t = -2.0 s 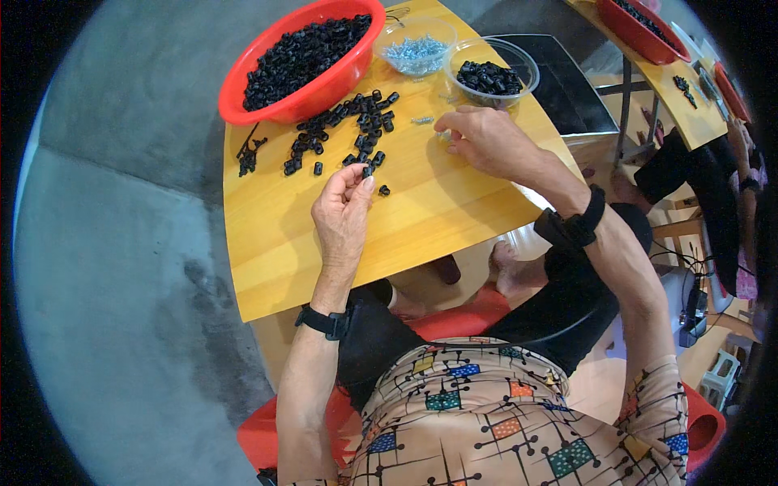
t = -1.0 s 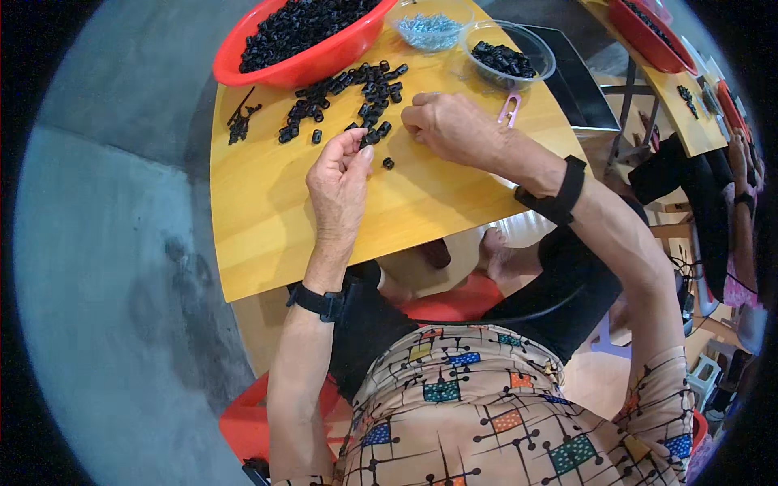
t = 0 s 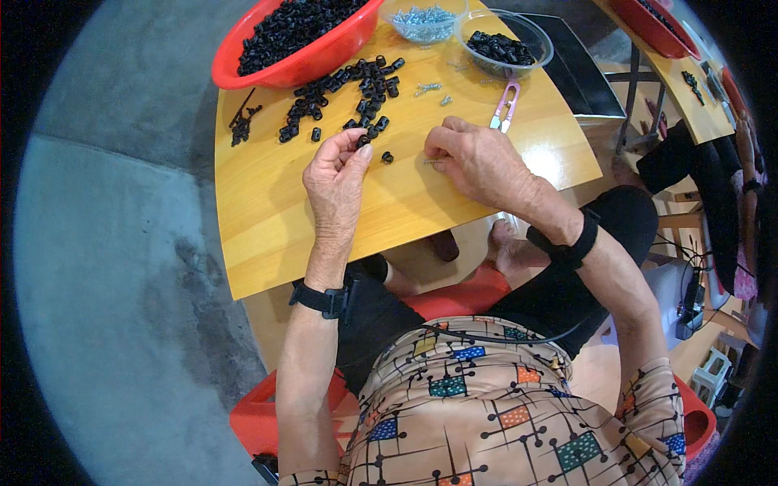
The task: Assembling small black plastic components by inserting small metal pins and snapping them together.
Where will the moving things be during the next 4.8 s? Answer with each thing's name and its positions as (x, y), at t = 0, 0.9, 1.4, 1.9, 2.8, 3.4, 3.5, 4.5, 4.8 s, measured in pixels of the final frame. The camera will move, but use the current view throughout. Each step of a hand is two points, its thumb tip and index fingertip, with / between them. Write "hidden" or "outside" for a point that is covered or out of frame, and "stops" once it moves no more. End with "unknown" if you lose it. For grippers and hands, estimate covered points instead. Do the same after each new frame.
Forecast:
black plastic barrel housing: (362, 141) (396, 185) (403, 188) (404, 188) (404, 195) (406, 196) (407, 195) (399, 187) (374, 178)
small metal spring: (430, 162) (407, 179) (413, 183) (415, 183) hidden hidden hidden hidden (375, 177)
left hand: (368, 149)/(363, 134) (401, 197)/(394, 178) (407, 200)/(400, 180) (403, 191)/(402, 182) (400, 186)/(401, 194) (407, 201)/(402, 191) (409, 203)/(403, 192) (398, 192)/(398, 185) (370, 183)/(375, 173)
right hand: (441, 164)/(443, 152) (415, 182)/(416, 178) (420, 186)/(422, 181) (420, 186)/(421, 183) (414, 195)/(411, 185) (419, 193)/(418, 187) (419, 192)/(419, 187) (402, 180)/(410, 174) (397, 165)/(403, 149)

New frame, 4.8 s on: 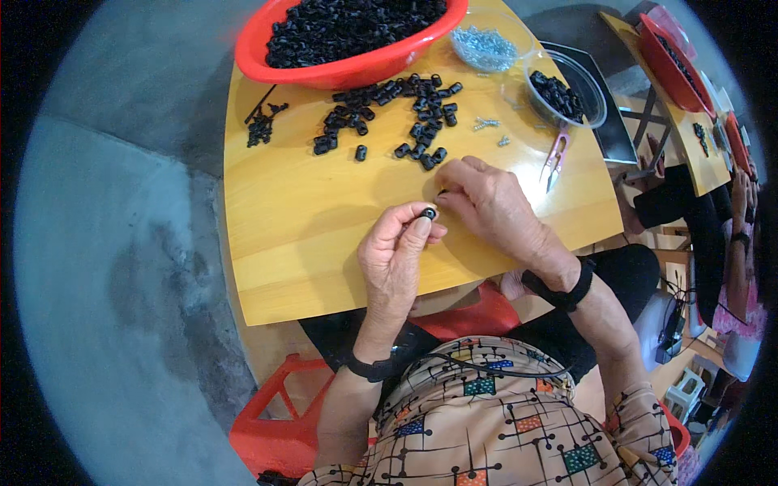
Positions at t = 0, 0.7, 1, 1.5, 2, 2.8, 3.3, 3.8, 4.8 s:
black plastic barrel housing: (428, 214) (439, 230) (435, 220) (435, 215) (445, 278) (479, 358) (495, 409) (488, 429) (489, 435)
small metal spring: (429, 214) (441, 230) (438, 220) (438, 213) (449, 277) hidden hidden hidden hidden
small black plastic plunger cap: (442, 192) (471, 200) (463, 195) (466, 202) (499, 278) (490, 368) (505, 422) (498, 438) hidden
left hand: (425, 220)/(428, 208) (436, 234)/(440, 226) (431, 225)/(435, 218) (432, 218)/(438, 211) (435, 284)/(447, 269) (475, 362)/(480, 353) (492, 411)/(497, 402) (490, 435)/(494, 424) (493, 441)/(491, 434)
right hand: (445, 200)/(454, 184) (475, 206)/(471, 194) (467, 202)/(466, 191) (468, 209)/(469, 196) (504, 277)/(505, 262) (491, 369)/(497, 359) (507, 427)/(512, 413) (501, 439)/(500, 429) (501, 452)/(506, 442)

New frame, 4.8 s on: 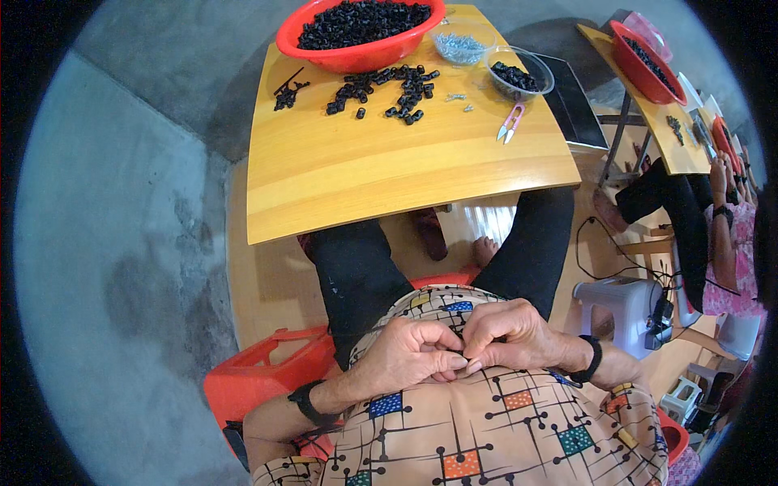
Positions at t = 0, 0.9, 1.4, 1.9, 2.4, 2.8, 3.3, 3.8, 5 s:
black plastic barrel housing: (458, 354) (456, 342) (451, 342) (452, 344) (454, 337) (454, 342) (452, 345) (452, 340) (451, 338)
left hand: (463, 359)/(461, 356) (456, 348)/(455, 343) (454, 347)/(457, 340) (453, 345)/(455, 343) (454, 339)/(455, 339) (454, 344)/(454, 345) (455, 347)/(454, 348) (454, 347)/(455, 345) (450, 341)/(454, 336)
right hand: (471, 370)/(476, 357) (467, 358)/(468, 339) (469, 352)/(469, 335) (469, 359)/(470, 343) (464, 347)/(466, 333) (466, 353)/(466, 336) (465, 355)/(465, 340) (466, 358)/(469, 346) (467, 350)/(468, 328)

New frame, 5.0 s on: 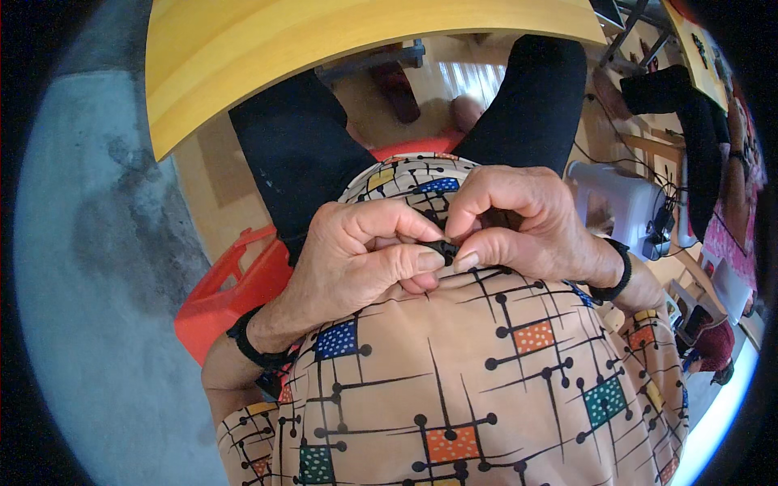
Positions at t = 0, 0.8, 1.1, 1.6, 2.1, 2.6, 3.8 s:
black plastic barrel housing: (434, 248) (438, 261) (432, 259) (434, 259) (443, 263) (443, 275) (427, 250)
small black plastic plunger cap: (450, 252) (454, 266) (452, 264) (455, 264) (453, 271) (451, 282) (444, 258)
left hand: (432, 254)/(438, 243) (427, 269)/(435, 246) (425, 273)/(429, 243) (426, 275)/(428, 242) (436, 270)/(434, 253) (434, 280)/(431, 273) (427, 261)/(429, 225)
right hand: (460, 272)/(460, 234) (462, 282)/(467, 253) (463, 284)/(469, 252) (462, 286)/(468, 250) (459, 279)/(466, 257) (456, 292)/(476, 264) (458, 274)/(463, 241)

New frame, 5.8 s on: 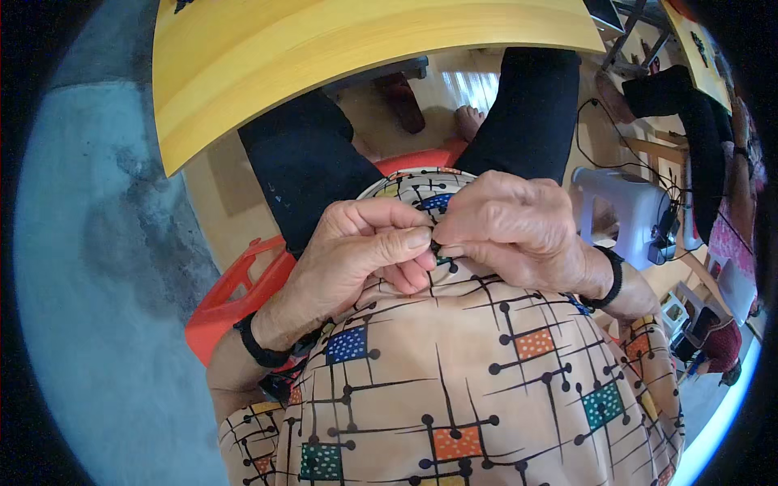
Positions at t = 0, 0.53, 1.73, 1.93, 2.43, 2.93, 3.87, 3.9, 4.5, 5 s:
black plastic barrel housing: (433, 244) (435, 243) (432, 253) (428, 255) (428, 254) (431, 232) (425, 228) (423, 225) (322, 71) (265, 4)
small black plastic plunger cap: (439, 250) (443, 245) (447, 256) (444, 260) (442, 257) (450, 235) (438, 230) (438, 228) (351, 45) outside
left hand: (422, 234)/(429, 234) (422, 233)/(432, 231) (436, 263)/(436, 257) (432, 263)/(433, 257) (432, 257)/(435, 249) (433, 241)/(432, 223) (430, 234)/(433, 226) (428, 233)/(431, 227) (298, 72)/(322, 70) (253, 9)/(266, 5)
right hand: (454, 252)/(450, 234) (452, 253)/(451, 235) (457, 280)/(463, 252) (454, 278)/(461, 250) (453, 266)/(457, 248) (455, 248)/(460, 228) (441, 253)/(454, 226) (437, 252)/(452, 224) (353, 40)/(361, 41) outside

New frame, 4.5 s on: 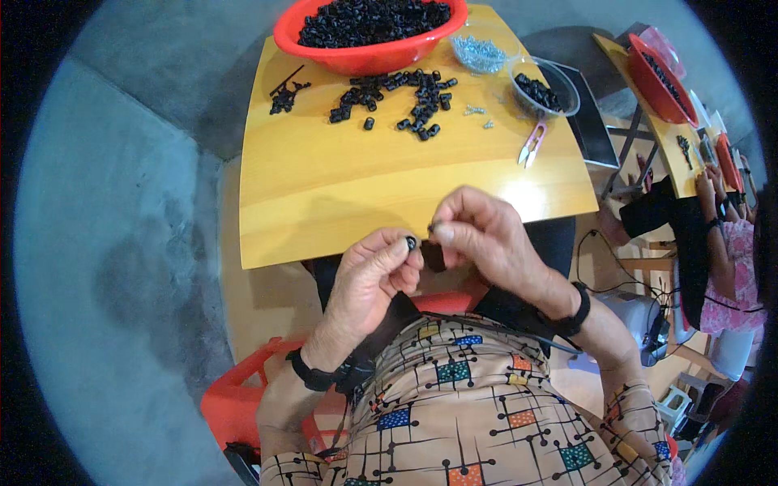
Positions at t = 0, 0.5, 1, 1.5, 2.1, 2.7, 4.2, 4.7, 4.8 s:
black plastic barrel housing: (410, 243) (362, 159) (361, 159) (360, 157) (363, 158) (366, 164) (366, 159) (363, 153) (360, 154)
small black plastic plunger cap: (432, 228) (412, 116) (404, 109) (404, 109) hidden hidden hidden hidden hidden
handful of black plastic parts: hidden hidden hidden hidden hidden hidden (384, 22) (389, 29) (392, 66)
left hand: (394, 240)/(409, 242) (353, 160)/(362, 159) (351, 160)/(362, 159) (352, 160)/(363, 156) (355, 159)/(366, 156) (358, 165)/(367, 161) (357, 161)/(368, 160) (356, 155)/(366, 153) (352, 156)/(362, 154)
right hand: (439, 231)/(440, 230) (415, 116)/(418, 112) (416, 95)/(412, 90) (414, 95)/(398, 84) (409, 100)/(387, 92) (398, 58)/(373, 41) (372, 31)/(368, 28) (380, 43)/(361, 28) (380, 81)/(367, 67)

